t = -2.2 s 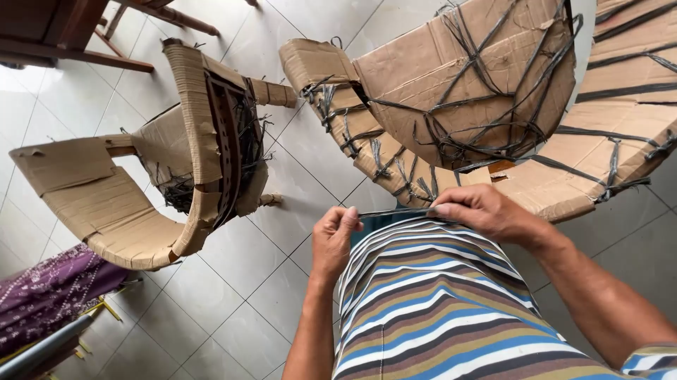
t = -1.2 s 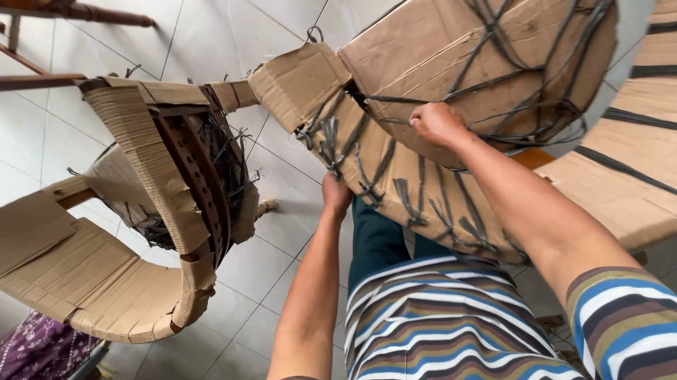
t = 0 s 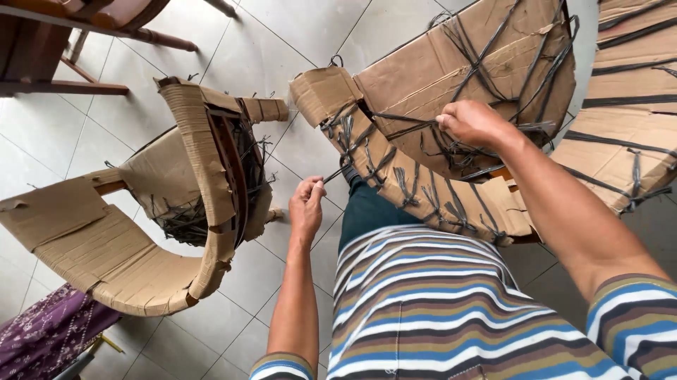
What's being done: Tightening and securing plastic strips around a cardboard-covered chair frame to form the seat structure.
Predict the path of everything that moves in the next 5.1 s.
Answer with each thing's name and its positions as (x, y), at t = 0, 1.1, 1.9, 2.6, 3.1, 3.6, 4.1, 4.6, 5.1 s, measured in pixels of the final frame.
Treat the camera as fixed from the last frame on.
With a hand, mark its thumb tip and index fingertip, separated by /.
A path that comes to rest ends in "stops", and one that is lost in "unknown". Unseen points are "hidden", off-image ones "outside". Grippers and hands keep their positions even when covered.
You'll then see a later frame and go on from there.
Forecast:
dark grey plastic strip: (381, 141) (358, 163) (367, 158) (360, 157) (357, 152) (351, 155) (351, 157) (362, 164) (359, 165)
left hand: (320, 184)/(325, 196) (363, 160)/(368, 156) (360, 156)/(362, 159) (361, 154)/(365, 157) (359, 150)/(361, 167) (348, 140)/(356, 158) (333, 147)/(333, 136) (364, 167)/(357, 167) (361, 171)/(353, 169)
right hand: (439, 121)/(439, 131) (359, 149)/(354, 146) (385, 143)/(388, 146) (370, 155)/(363, 144) (366, 156)/(356, 135) (359, 164)/(354, 157) (364, 167)/(366, 172) (361, 164)/(361, 168) (360, 160)/(361, 165)

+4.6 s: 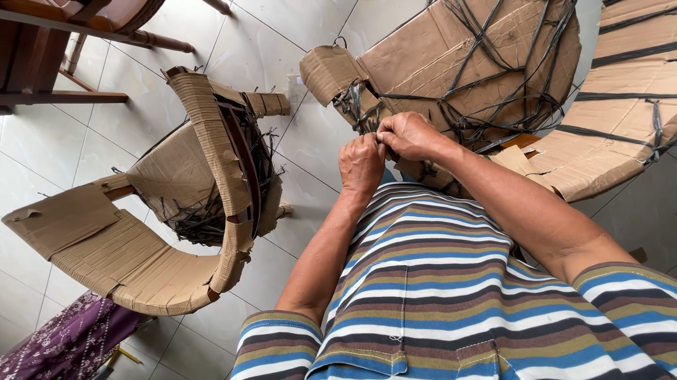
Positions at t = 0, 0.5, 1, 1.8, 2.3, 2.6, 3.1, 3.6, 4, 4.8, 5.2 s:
dark grey plastic strip: (380, 138) (375, 139) (377, 143) (388, 131) (384, 122) (379, 116) (376, 120) (374, 122) (374, 125) stops
left hand: (380, 142)/(374, 143) (378, 146)/(370, 145) (377, 151)/(373, 154) (368, 133)/(376, 133) (387, 130)/(388, 129) (382, 127)/(384, 128) (373, 119)/(374, 128) (375, 136)/(366, 113) (372, 135)/(367, 115) (378, 136)/(373, 132) (374, 137)/(373, 136)
right hand: (380, 137)/(380, 142) (378, 133)/(379, 139) (379, 131)/(381, 135) (409, 121)/(419, 131) (380, 109)/(385, 122) (384, 123)/(378, 128) (378, 130)/(379, 130) (380, 124)/(378, 120) (380, 131)/(377, 129) stops

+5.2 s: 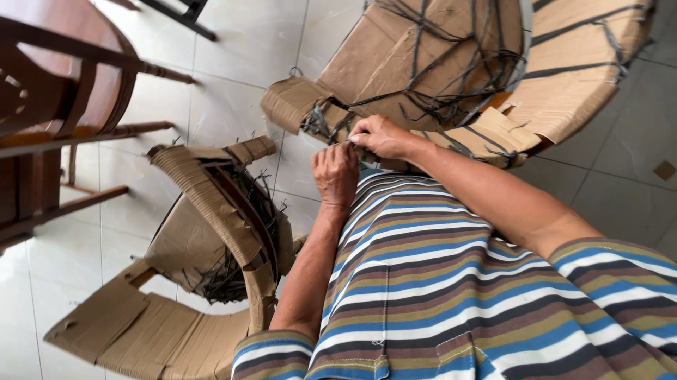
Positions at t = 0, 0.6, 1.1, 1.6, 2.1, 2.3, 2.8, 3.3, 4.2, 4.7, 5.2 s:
dark grey plastic strip: hidden hidden hidden hidden (449, 98) (444, 67) (421, 98) (405, 88) (395, 143) (365, 187) (418, 117)
left hand: (349, 148)/(348, 147) (340, 165)/(337, 161) (395, 124)/(389, 131) (388, 122)/(387, 125) (386, 118)/(386, 118) (386, 119)/(386, 119) (386, 122)/(385, 121) (384, 116)/(383, 114) (379, 136)/(393, 136) (270, 214)/(280, 209) (301, 197)/(306, 199)
right hand: (352, 139)/(351, 141) (406, 120)/(404, 119) (477, 96)/(473, 95) (463, 85)/(457, 72) (459, 92)/(454, 86) (459, 71)/(458, 70) (430, 103)/(428, 102) (408, 95)/(410, 96) (403, 149)/(397, 151) (428, 149)/(428, 159) (518, 37)/(527, 50)

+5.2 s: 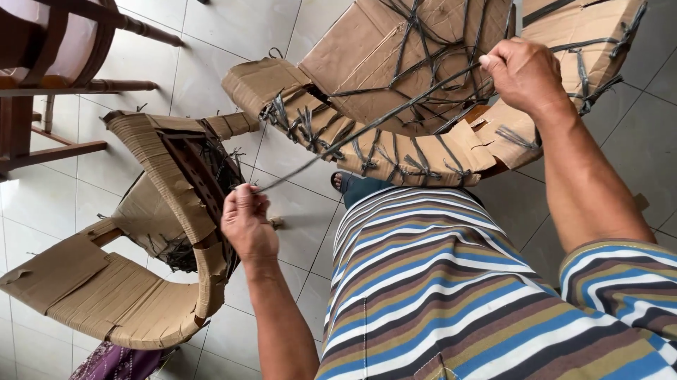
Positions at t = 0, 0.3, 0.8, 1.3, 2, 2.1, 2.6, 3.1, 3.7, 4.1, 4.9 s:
dark grey plastic strip: (370, 125) (376, 148) (342, 177) (405, 163) outside outside (454, 112) (442, 120) (436, 119) (442, 121) (501, 174)
left hand: (243, 187)/(249, 190) (355, 151)/(352, 150) (286, 190)/(291, 193) (342, 206)/(345, 211) (432, 316)/(439, 316) (441, 319)/(448, 320) (459, 202)/(459, 199) (470, 154)/(466, 150) (467, 153)/(467, 152) (464, 167)/(464, 167) (504, 206)/(511, 211)
right hand: (482, 57)/(491, 72) (375, 137)/(358, 110) (392, 157)/(385, 163) (467, 118)/(467, 125) unknown

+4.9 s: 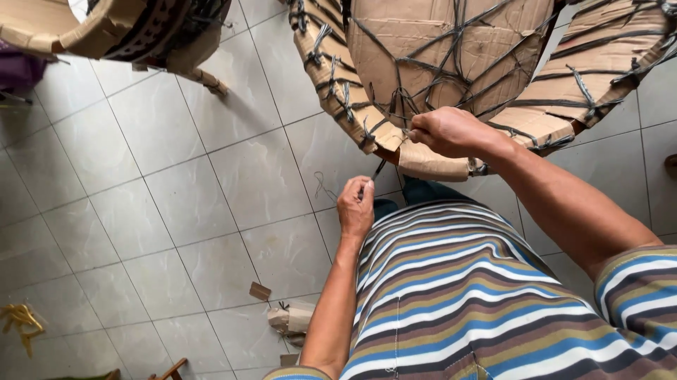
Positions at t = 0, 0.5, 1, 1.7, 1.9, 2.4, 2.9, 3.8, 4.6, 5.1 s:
dark grey plastic strip: (389, 155) (401, 154) (410, 158) (399, 155) (394, 158) (396, 148) (384, 145) (389, 164) (400, 148) (401, 143)
left hand: (370, 182)/(371, 192) (391, 165)/(391, 176) (405, 178)/(409, 172) (395, 158)/(400, 163) (404, 166)/(405, 177) (384, 143)/(391, 153) (374, 138)/(384, 150) (399, 166)/(391, 169) (376, 181)/(382, 193) (405, 148)/(402, 140)
right hand: (413, 136)/(415, 140) (393, 181)/(396, 174) (411, 172)/(417, 180) (406, 174)/(400, 164) (395, 164)/(392, 155) (407, 140)/(408, 140) (386, 155)/(387, 142) (390, 157)/(391, 162) (422, 126)/(429, 129) (411, 135)/(420, 139)

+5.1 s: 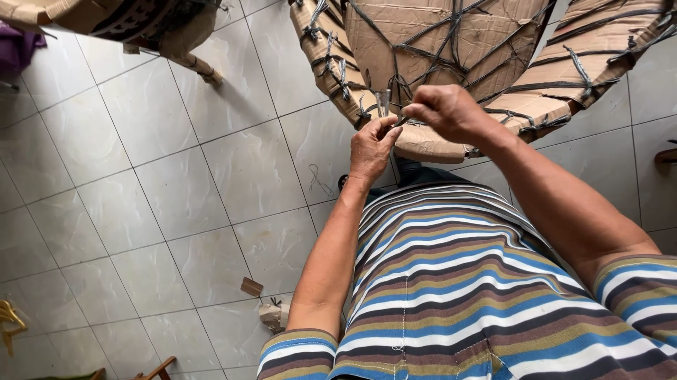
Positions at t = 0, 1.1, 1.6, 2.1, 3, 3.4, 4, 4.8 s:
dark grey plastic strip: (396, 120) (391, 116) (379, 110) (383, 124) (388, 132) (389, 134) (394, 132) (395, 120)
left hand: (400, 126)/(397, 118) (396, 127)/(397, 129) (378, 117)/(373, 113) (385, 131)/(375, 121) (385, 135)/(383, 132) (390, 133)/(385, 136) (382, 149)/(379, 153) (359, 132)/(339, 134)
right hand: (407, 110)/(416, 115) (391, 117)/(382, 117) (383, 123)/(385, 125) (388, 127)/(390, 124) (387, 124)/(384, 132) (389, 126)/(389, 131) (401, 111)/(402, 106) (491, 104)/(489, 102)

